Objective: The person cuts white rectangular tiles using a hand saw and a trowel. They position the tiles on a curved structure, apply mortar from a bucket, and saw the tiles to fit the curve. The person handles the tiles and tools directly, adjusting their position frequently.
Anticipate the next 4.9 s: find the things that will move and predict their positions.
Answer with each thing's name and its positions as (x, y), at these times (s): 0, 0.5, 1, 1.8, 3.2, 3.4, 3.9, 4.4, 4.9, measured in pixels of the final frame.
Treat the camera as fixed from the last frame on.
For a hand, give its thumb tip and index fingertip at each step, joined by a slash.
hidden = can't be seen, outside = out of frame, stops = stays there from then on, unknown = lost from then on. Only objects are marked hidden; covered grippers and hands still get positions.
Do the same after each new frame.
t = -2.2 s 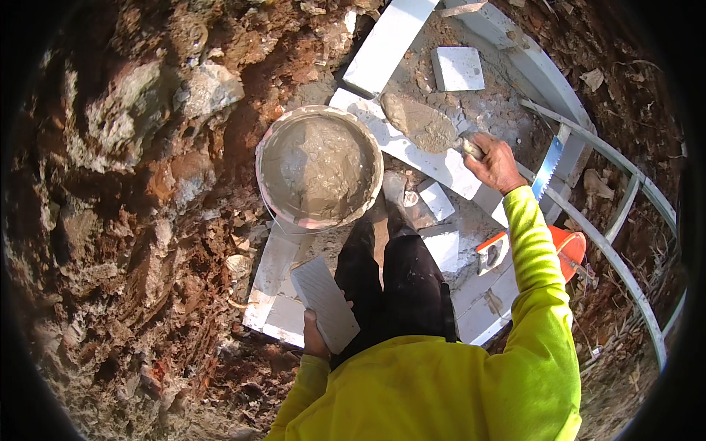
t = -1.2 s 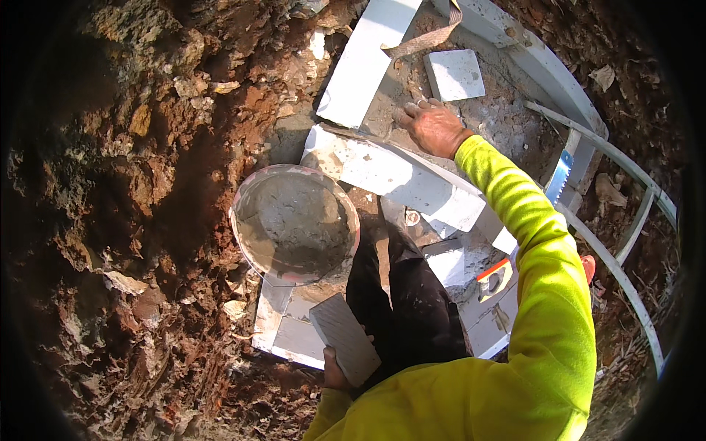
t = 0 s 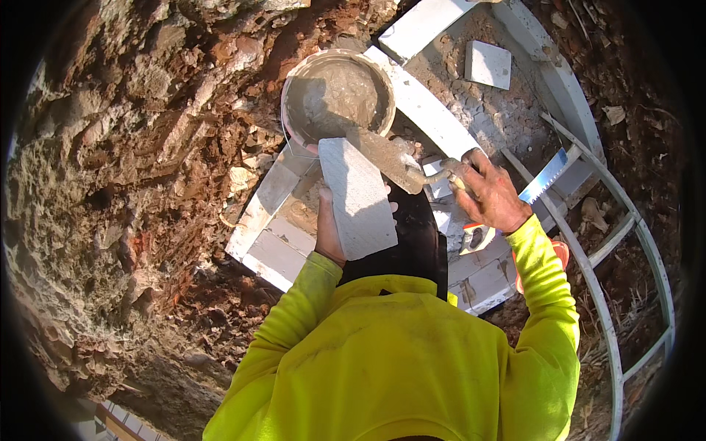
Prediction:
white rectangular tile: (357, 198) (306, 239) (302, 227) (332, 185) (315, 171) (311, 168) (334, 179) (418, 111) (391, 59)
wooden-handled trowel: (406, 171) (378, 144) (354, 122) (371, 172) (392, 202) (373, 243) (365, 130) stops
left hand: (317, 189)/(366, 179) (267, 233)/(318, 213) (269, 226)/(303, 204) (293, 175)/(330, 158) (277, 168)/(312, 149) (277, 166)/(308, 148) (291, 170)/(328, 152) (391, 117)/(408, 120) (376, 53)/(367, 38)
right hand: (462, 189)/(450, 164) (435, 178)/(432, 151) (374, 135)/(381, 125) (427, 194)/(414, 169) (439, 235)/(422, 213) (421, 248)/(402, 227) (377, 212)/(374, 173) (437, 114)/(449, 103) (397, 80)/(406, 72)

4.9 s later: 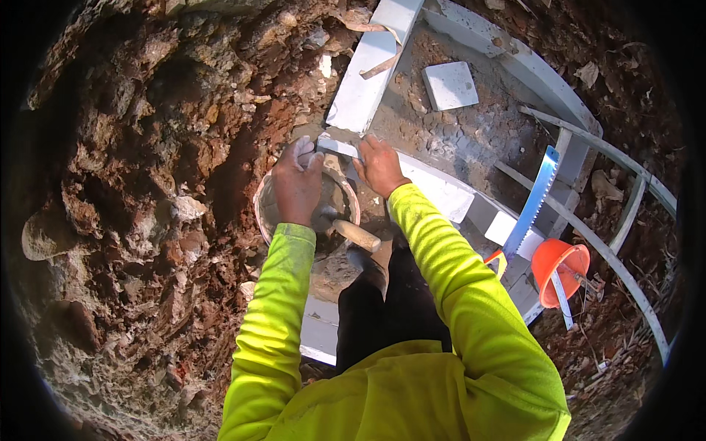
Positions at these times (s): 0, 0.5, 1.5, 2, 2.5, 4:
left hand: (319, 155)/(306, 140) (323, 138)/(310, 136) (329, 135)/(315, 128) (326, 137)/(312, 131) (322, 137)/(316, 138) (328, 134)/(321, 139)
right hand: (356, 162)/(361, 150) (347, 158)/(352, 147) (351, 147)/(362, 149) (357, 143)/(363, 142) (353, 146)/(361, 150) (386, 140)/(387, 149)

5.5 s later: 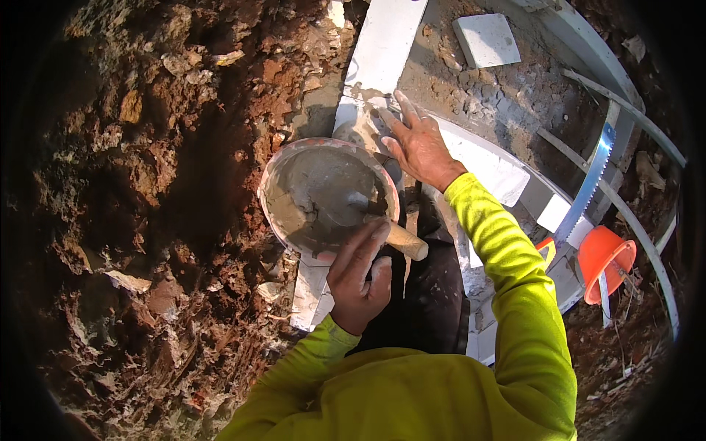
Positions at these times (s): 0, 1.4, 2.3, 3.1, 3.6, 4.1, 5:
wooden-handled trowel: (382, 224) (398, 110) (430, 162) (375, 236) (377, 239) (377, 239) hidden
orange bucket holding tools: (606, 263) (606, 263) (606, 263) (606, 263) (606, 263) (606, 263) (517, 343)
left hand: (379, 255)/(379, 222) (322, 298)/(303, 283) (327, 294)/(309, 279) (305, 258)/(297, 242) (313, 258)/(309, 230) (353, 284)/(359, 254) (431, 275)/(461, 249)
right hand: (389, 144)/(384, 116) (433, 154)/(428, 125) (456, 200)/(455, 166) (418, 240)/(437, 211) (482, 309)/(491, 299) (539, 310)/(551, 310) (526, 372)/(520, 367)

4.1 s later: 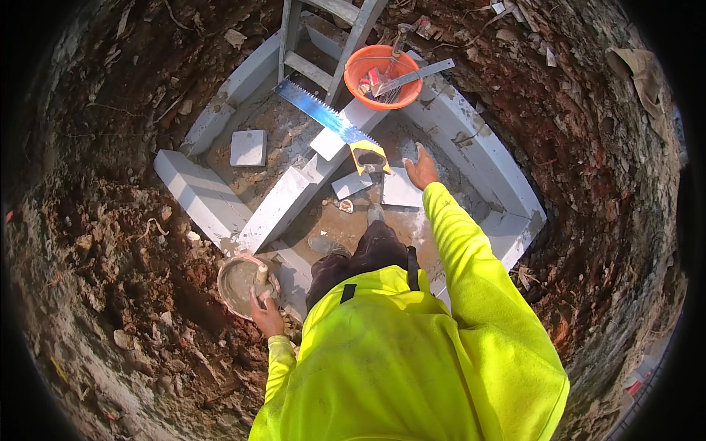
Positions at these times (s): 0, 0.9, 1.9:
orange bucket holding tools: (383, 78) (444, 184) (538, 231)
left hand: (267, 300)/(253, 289) (272, 261)/(265, 241) (308, 268)/(300, 248)
right hand: (401, 161)/(415, 143) (471, 174)/(467, 181) (560, 241)/(557, 239)

